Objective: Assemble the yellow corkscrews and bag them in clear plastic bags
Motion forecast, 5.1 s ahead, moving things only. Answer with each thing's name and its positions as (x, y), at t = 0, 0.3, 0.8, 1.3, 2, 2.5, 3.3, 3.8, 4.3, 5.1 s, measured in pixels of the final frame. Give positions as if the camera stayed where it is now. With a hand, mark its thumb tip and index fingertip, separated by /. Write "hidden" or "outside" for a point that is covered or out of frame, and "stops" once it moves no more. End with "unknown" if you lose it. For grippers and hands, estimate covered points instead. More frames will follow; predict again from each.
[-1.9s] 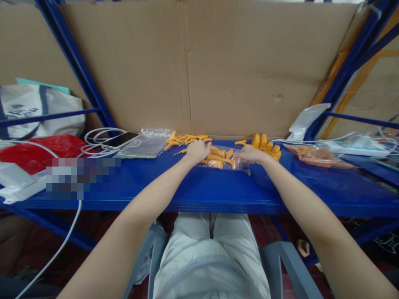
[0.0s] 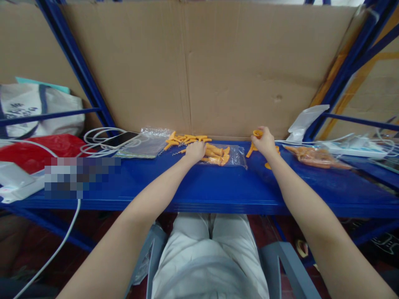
assembled yellow corkscrew: (254, 142) (252, 142) (245, 151) (233, 152) (226, 154) hidden hidden hidden hidden hidden
left hand: (206, 144)/(202, 147) (205, 145)/(202, 147) (205, 144)/(202, 147) (205, 144)/(202, 146) (206, 140)/(202, 148) (209, 147)/(204, 148) (202, 135)/(201, 144) (200, 136)/(201, 144) (203, 136)/(203, 143) (212, 148)/(212, 151)
right hand: (252, 136)/(256, 127) (248, 141)/(252, 136) (250, 149)/(246, 149) (240, 157)/(239, 159) (227, 157)/(225, 154) (233, 152)/(233, 153) (225, 158)/(233, 158) (224, 151)/(230, 155) (226, 153)/(233, 152) (226, 157)/(229, 160)

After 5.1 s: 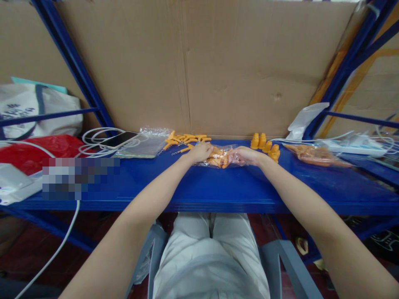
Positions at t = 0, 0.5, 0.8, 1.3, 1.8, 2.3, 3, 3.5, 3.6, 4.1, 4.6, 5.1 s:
clear plastic bag of yellow corkscrews: (219, 157) (218, 157) (218, 156) (220, 157) (221, 160) (220, 161) (220, 162) (220, 163) (220, 163) (222, 162) (224, 163) (225, 163)
left hand: (212, 147)/(212, 150) (212, 147)/(213, 150) (214, 142)/(209, 149) (209, 137)/(207, 149) unknown
right hand: (226, 156)/(229, 159) (222, 155)/(227, 157) (232, 152)/(235, 153) (241, 142)/(244, 143) (230, 148)/(235, 151) (232, 152)/(235, 151) (234, 149)/(235, 148) (234, 152)/(234, 147) (234, 152)/(234, 147) (238, 153)/(237, 150) (242, 151)/(239, 153) (242, 152)/(237, 155)

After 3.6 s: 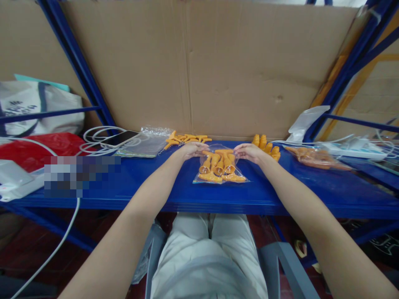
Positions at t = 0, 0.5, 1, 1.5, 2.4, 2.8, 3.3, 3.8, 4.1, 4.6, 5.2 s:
clear plastic bag of yellow corkscrews: (220, 164) (222, 162) (224, 164) (225, 164) (225, 166) (224, 167) (221, 166) (213, 164) (207, 166) stops
left hand: (204, 149)/(207, 146) (209, 154)/(208, 151) (208, 155)/(211, 155) (213, 154)/(210, 159) (214, 156)/(225, 155) (215, 156)/(224, 155) (219, 151)/(217, 157) (216, 148)/(213, 154) (216, 151)/(210, 156) (215, 154)/(209, 158) (217, 153)/(210, 154)
right hand: (235, 153)/(235, 148) (238, 154)/(237, 151) (242, 153)/(239, 154) (242, 153)/(237, 156) (234, 152)/(223, 155) (234, 153)/(226, 158) (234, 150)/(227, 154) (229, 154)/(221, 157) (223, 159)/(217, 158) (230, 154)/(224, 154) (227, 161)/(225, 167)

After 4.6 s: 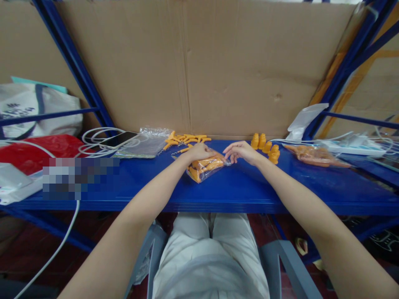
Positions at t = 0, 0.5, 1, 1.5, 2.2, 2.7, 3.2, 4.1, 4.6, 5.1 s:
clear plastic bag of yellow corkscrews: (206, 165) (207, 166) (207, 166) (209, 166) (214, 167) (216, 164) (244, 129) hidden hidden (325, 151)
left hand: (215, 153)/(208, 158) (217, 152)/(210, 153) (222, 159)/(220, 159) (224, 159)/(221, 157) (228, 161)/(228, 152) (229, 160)/(228, 147) (224, 149)/(226, 131) (220, 153)/(224, 139) stops
right hand: (229, 153)/(224, 154) (227, 161)/(224, 167) (226, 159)/(225, 165) (220, 154)/(223, 154) (218, 151)/(217, 153) (219, 153)/(219, 150) (252, 126)/(256, 125) unknown

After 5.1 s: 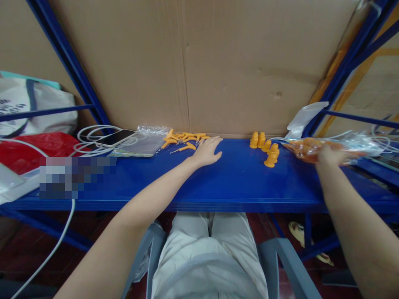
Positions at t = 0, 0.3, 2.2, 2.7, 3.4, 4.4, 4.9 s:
clear plastic bag of yellow corkscrews: (324, 149) (322, 149) hidden (313, 148) stops
yellow T-handle with metal screw: (186, 148) (186, 148) (186, 148) (186, 148) (192, 149) (206, 152) (207, 152)
yellow corkscrew sleeve: (270, 161) (270, 161) (270, 161) (269, 161) (248, 154) (237, 147) (232, 148)
left hand: (221, 152)/(223, 140) (221, 154)/(224, 141) (222, 163)/(226, 156) (216, 157)/(217, 153) (191, 150)/(193, 148) (200, 155)/(200, 155) (201, 156)/(202, 153)
right hand: (319, 146)/(352, 142) (313, 141)/(343, 135) unknown

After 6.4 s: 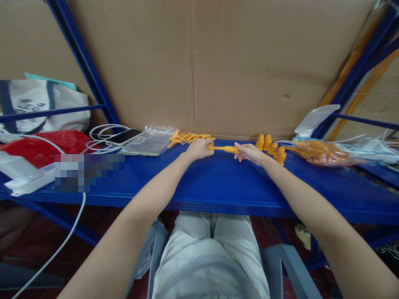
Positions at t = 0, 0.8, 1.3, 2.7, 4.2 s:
right hand: (231, 142)/(235, 151) (236, 136)/(234, 152) (235, 144)/(235, 153) (233, 150)/(233, 148) (233, 149)/(230, 146)

